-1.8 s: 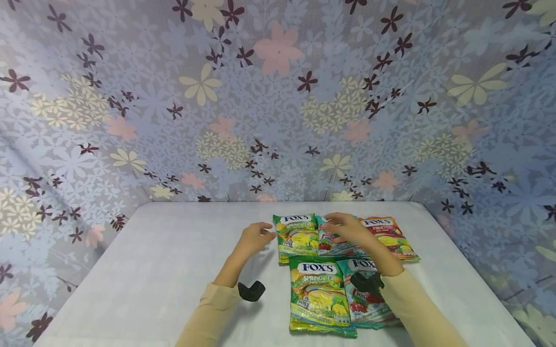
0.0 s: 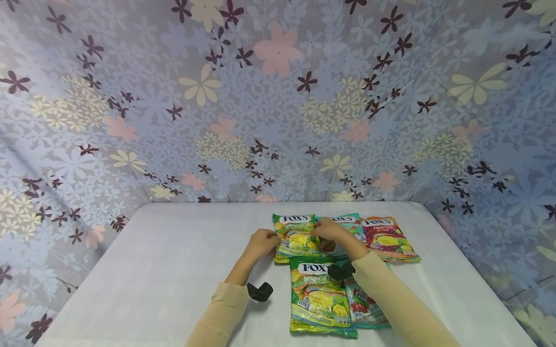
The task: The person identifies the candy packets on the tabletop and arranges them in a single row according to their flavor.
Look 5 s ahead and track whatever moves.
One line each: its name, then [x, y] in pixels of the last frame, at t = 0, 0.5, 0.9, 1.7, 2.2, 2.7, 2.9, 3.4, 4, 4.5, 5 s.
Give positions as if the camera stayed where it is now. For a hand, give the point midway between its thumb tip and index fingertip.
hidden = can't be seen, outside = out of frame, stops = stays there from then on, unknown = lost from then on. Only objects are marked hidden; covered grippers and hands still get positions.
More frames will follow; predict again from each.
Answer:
green Fox's Spring Tea candy packet: [295, 238] [289, 229] [289, 223] [295, 222] [296, 222] [296, 222] [296, 222] [296, 222] [290, 227] [261, 233] [236, 231]
left hand: [286, 236] [279, 227] [280, 224] [283, 222] [285, 222] [284, 222] [284, 222] [284, 222] [277, 226] [251, 232] [226, 229]
right hand: [321, 233] [313, 221] [314, 215] [321, 217] [323, 216] [322, 216] [322, 216] [322, 216] [314, 224] [286, 231] [262, 230]

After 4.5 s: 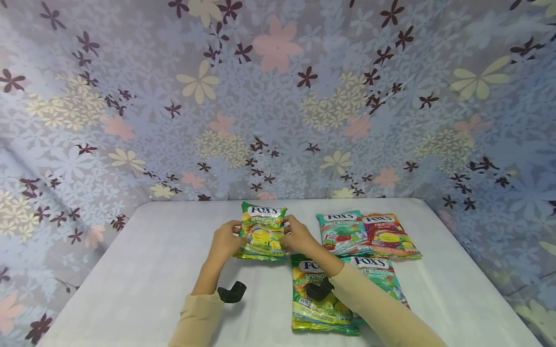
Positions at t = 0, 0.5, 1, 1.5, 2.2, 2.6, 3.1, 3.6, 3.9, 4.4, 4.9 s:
green Fox's Spring Tea candy packet: [261, 231] [237, 229] [222, 231] stops
left hand: [252, 230] [226, 228] [209, 230] [210, 232] [211, 233] [217, 231] [252, 238] [270, 253] [287, 257] [303, 272] [302, 274]
right hand: [287, 229] [263, 228] [248, 230] [246, 231] [247, 234] [252, 234] [273, 240] [312, 254] [330, 260] [340, 269] [348, 280]

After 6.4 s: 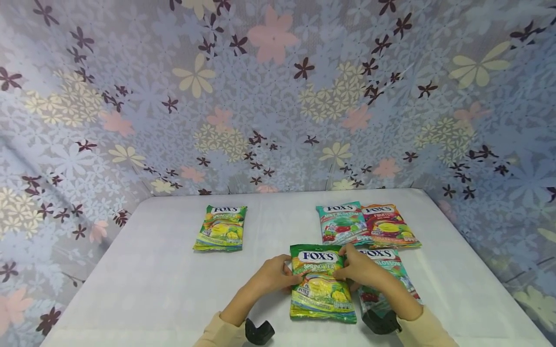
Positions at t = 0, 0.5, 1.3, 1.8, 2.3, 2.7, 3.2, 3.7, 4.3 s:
green Fox's Spring Tea candy packet: [321, 282] [318, 280] [311, 269] [309, 264] [307, 260] [307, 262] [304, 261] [286, 250] [267, 233]
left hand: [304, 267] [302, 268] [299, 256] [296, 251] [294, 250] [294, 248] [291, 243] [275, 234] [257, 225]
right hand: [341, 263] [338, 260] [337, 247] [337, 241] [335, 239] [335, 240] [333, 243] [317, 232] [294, 220]

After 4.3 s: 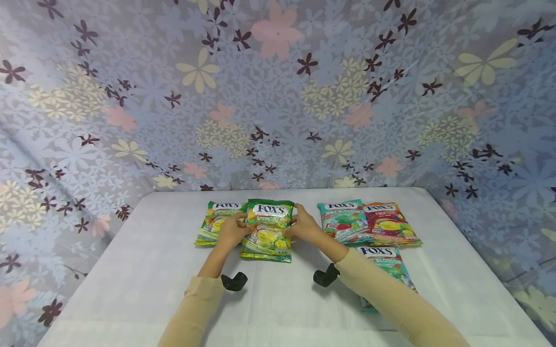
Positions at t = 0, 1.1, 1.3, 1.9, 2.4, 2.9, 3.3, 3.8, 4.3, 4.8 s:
green Fox's Spring Tea candy packet: [268, 229] [262, 221] stops
left hand: [258, 221] [251, 217] [251, 218] [251, 217] [250, 216] [278, 207] [302, 214] [317, 220] [326, 222] [327, 224]
right hand: [295, 217] [282, 213] [282, 215] [282, 215] [284, 215] [300, 210] [334, 207] [363, 208] [369, 213] [369, 215]

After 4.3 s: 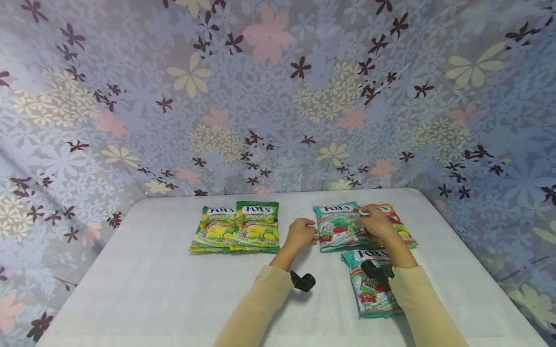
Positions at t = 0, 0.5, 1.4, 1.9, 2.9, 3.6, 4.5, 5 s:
teal Fox's Mint Blossom candy packet: [340, 227] [340, 227] [339, 227] [337, 226] [323, 228] [312, 226] [302, 222] [302, 221]
left hand: [322, 225] [324, 227] [325, 226] [323, 226] [310, 223] [299, 221] [288, 217] [288, 217]
right hand: [364, 216] [365, 218] [364, 218] [360, 216] [347, 216] [335, 216] [327, 214] [327, 211]

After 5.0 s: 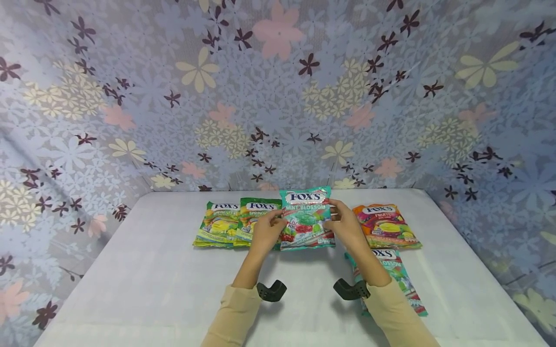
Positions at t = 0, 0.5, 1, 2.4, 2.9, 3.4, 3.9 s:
right hand: [332, 209] [331, 208] [333, 208] [324, 215] stops

